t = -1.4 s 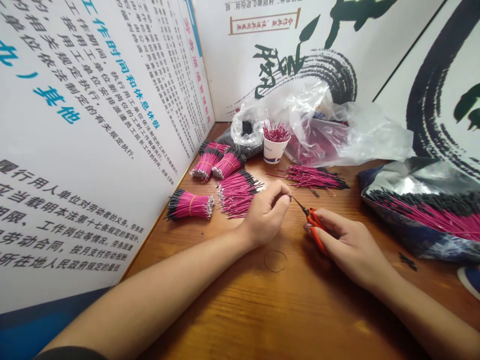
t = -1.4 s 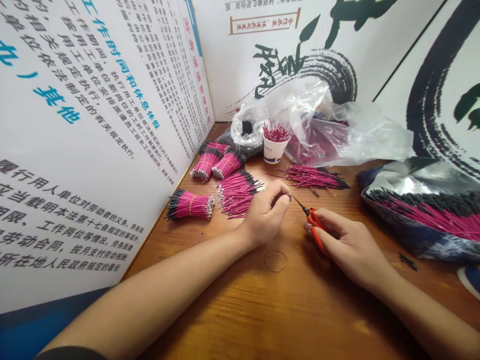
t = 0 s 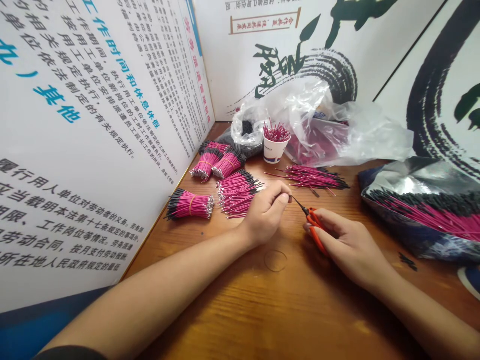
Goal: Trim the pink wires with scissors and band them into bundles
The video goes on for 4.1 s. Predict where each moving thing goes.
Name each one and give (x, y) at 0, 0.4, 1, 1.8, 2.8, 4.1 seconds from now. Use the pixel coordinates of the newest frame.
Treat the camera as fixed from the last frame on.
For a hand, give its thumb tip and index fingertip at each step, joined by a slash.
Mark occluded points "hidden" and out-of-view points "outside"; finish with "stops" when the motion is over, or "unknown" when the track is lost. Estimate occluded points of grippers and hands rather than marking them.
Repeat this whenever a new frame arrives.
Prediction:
orange-handled scissors: (311, 219) (311, 219) (311, 219) (310, 219) (316, 214) (325, 199)
right hand: (307, 226)/(309, 236) (307, 225)/(309, 236) (307, 226)/(310, 235) (307, 226)/(311, 237) (311, 222)/(309, 227) (326, 207)/(318, 199)

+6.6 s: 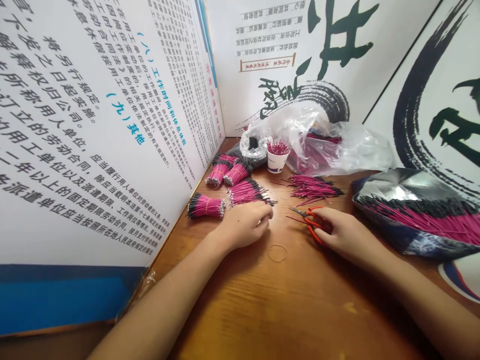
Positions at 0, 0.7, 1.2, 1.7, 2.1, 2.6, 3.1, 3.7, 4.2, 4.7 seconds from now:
orange-handled scissors: (308, 218) (304, 223) (306, 216) (302, 219) (297, 226) stops
few pink wires: (297, 220) (292, 224) (290, 221) (285, 221) (271, 202) (271, 204) stops
left hand: (264, 219)/(269, 222) (279, 225)/(279, 222) (276, 217)/(274, 222) (276, 224)/(282, 225) (272, 208)/(273, 213) (274, 207)/(275, 211) (276, 209)/(276, 213) stops
right hand: (316, 227)/(311, 223) (305, 233)/(299, 228) (303, 226)/(299, 219) (298, 230)/(294, 226) (295, 234)/(300, 242) (293, 237)/(299, 244) stops

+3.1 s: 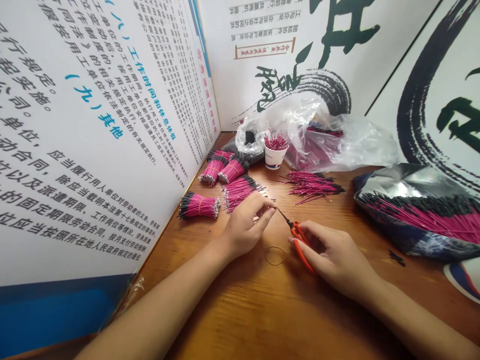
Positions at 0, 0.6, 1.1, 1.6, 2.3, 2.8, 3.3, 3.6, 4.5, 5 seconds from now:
orange-handled scissors: (295, 230) (295, 231) (296, 230) (295, 230) (296, 231) (299, 227) (301, 204) (301, 207) (297, 209) (297, 209)
few pink wires: (270, 207) (271, 208) (271, 207) (270, 207) (271, 207) (271, 208) (275, 191) stops
left hand: (273, 210)/(274, 213) (273, 210)/(275, 215) (272, 209)/(274, 215) (273, 210)/(275, 215) (273, 210)/(275, 215) (273, 210)/(276, 215) (280, 190)/(282, 193) stops
right hand: (292, 240)/(298, 246) (294, 240)/(300, 246) (294, 239)/(302, 246) (294, 241)/(300, 247) (294, 240)/(304, 249) (295, 235)/(303, 245) (297, 211)/(300, 214) (299, 214)/(301, 213) (296, 216)/(298, 215) (297, 216)/(298, 217)

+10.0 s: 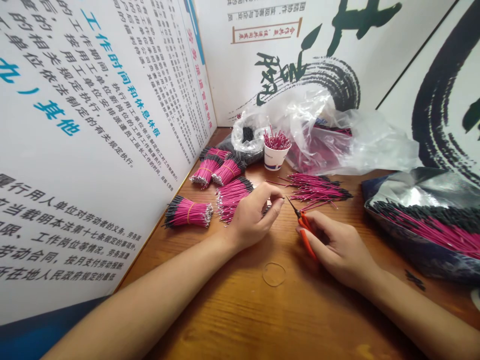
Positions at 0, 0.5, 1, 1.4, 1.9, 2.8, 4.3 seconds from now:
orange-handled scissors: (302, 220) (301, 220) (301, 220) (301, 220) (301, 220) (302, 220) (325, 197)
left hand: (282, 201)/(282, 202) (282, 201)/(281, 202) (282, 200)/(280, 201) (281, 200)/(280, 202) (281, 201)/(282, 202) (282, 200)/(281, 202) (279, 218)/(289, 221)
right hand: (300, 229)/(302, 233) (300, 229)/(301, 232) (300, 230)/(302, 233) (299, 229)/(302, 232) (299, 228)/(302, 232) (300, 229)/(302, 233) (321, 206)/(321, 200)

